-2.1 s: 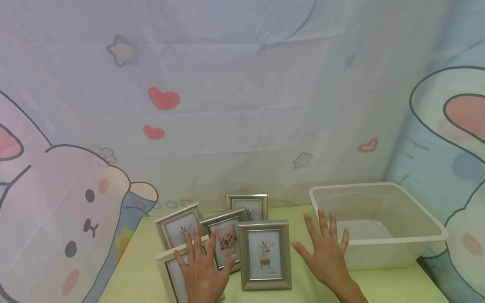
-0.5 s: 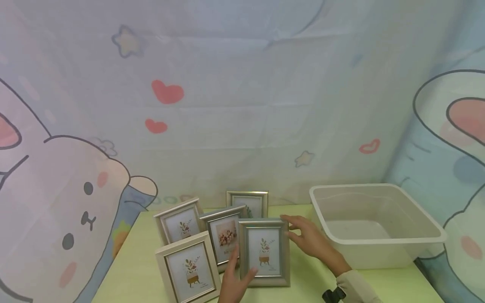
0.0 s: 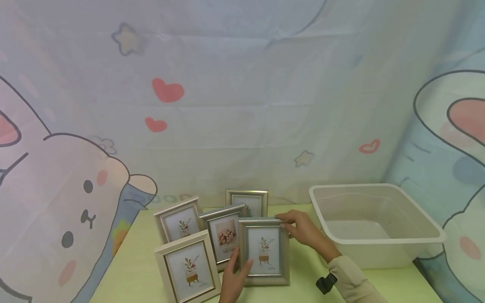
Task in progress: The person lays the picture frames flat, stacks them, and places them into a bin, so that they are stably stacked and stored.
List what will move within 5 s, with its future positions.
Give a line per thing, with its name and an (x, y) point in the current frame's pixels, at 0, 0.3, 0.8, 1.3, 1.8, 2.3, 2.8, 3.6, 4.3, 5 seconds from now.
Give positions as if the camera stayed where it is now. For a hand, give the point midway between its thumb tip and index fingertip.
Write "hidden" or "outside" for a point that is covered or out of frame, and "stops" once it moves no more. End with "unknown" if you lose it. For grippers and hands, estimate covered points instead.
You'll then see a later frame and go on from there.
silver picture frame with potted plant print: (264, 252) (264, 252) (269, 254) (272, 252) (278, 247) (275, 244) (272, 246) (272, 249) (274, 253) (272, 253)
left hand: (243, 245) (242, 245) (244, 249) (245, 256) (246, 256) (244, 254) (244, 256) (238, 250) (239, 244) (238, 242)
right hand: (275, 217) (275, 217) (280, 221) (287, 220) (296, 218) (299, 218) (298, 222) (301, 231) (297, 230) (296, 230)

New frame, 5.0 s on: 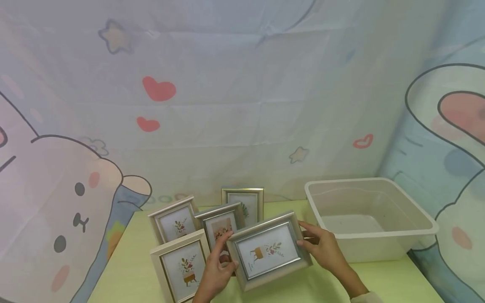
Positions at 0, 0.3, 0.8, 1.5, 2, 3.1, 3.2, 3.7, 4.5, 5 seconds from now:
silver picture frame with potted plant print: (269, 251) (269, 251) (269, 253) (270, 258) (273, 262) (278, 267) (278, 268) (279, 270) (281, 260) (280, 259)
left hand: (235, 241) (235, 240) (236, 240) (238, 242) (236, 234) (235, 247) (234, 247) (236, 248) (242, 247) (243, 252)
right hand: (293, 227) (293, 227) (295, 228) (296, 237) (297, 239) (302, 252) stops

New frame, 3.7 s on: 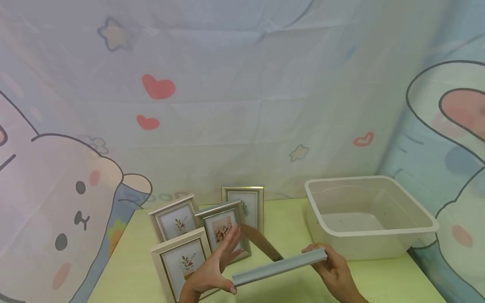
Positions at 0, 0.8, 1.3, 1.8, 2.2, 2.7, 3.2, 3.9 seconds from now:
silver picture frame with potted plant print: (279, 268) (281, 258) (280, 257) (275, 261) (274, 266) (278, 272) (276, 274) (276, 284)
left hand: (236, 246) (242, 245) (243, 250) (238, 247) (237, 248) (239, 249) (237, 252) (239, 263)
right hand: (303, 249) (306, 251) (305, 250) (303, 246) (303, 245) (305, 246) (305, 252) (303, 261)

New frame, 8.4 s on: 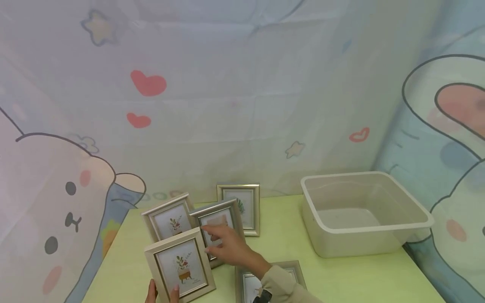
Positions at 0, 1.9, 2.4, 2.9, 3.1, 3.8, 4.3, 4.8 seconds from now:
cream picture frame with potted plant print: (182, 268) (188, 270) (190, 264) (194, 259) (196, 259) (204, 258) (210, 254) (217, 253)

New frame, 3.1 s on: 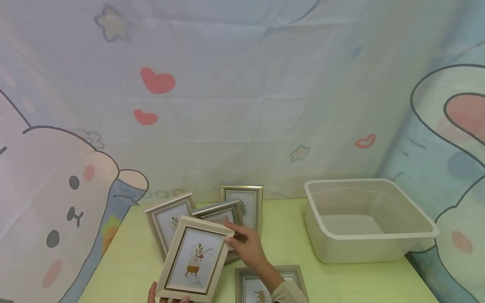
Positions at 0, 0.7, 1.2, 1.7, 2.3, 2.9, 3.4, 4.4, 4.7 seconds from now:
cream picture frame with potted plant print: (196, 259) (204, 259) (212, 255) (218, 254) (223, 257) (224, 257) (225, 259) (236, 262) (242, 259)
left hand: (172, 279) (179, 272) (183, 264) (188, 259) (192, 255) (193, 254) (194, 254) (204, 252) (209, 250)
right hand: (224, 227) (235, 230) (243, 231) (247, 228) (249, 225) (250, 227) (250, 229) (263, 237) (271, 239)

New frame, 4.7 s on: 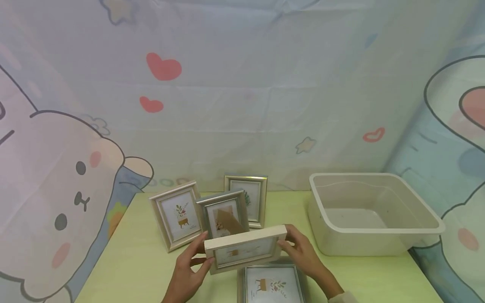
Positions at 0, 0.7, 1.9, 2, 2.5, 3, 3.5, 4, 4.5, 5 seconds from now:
cream picture frame with potted plant print: (245, 249) (258, 245) (259, 246) (259, 245) (260, 239) (262, 234) (263, 233) (264, 235) (264, 241) (264, 246)
left hand: (212, 240) (224, 235) (220, 228) (219, 227) (222, 224) (224, 225) stops
right hand: (274, 230) (287, 233) (289, 233) (289, 232) (291, 229) (292, 226) stops

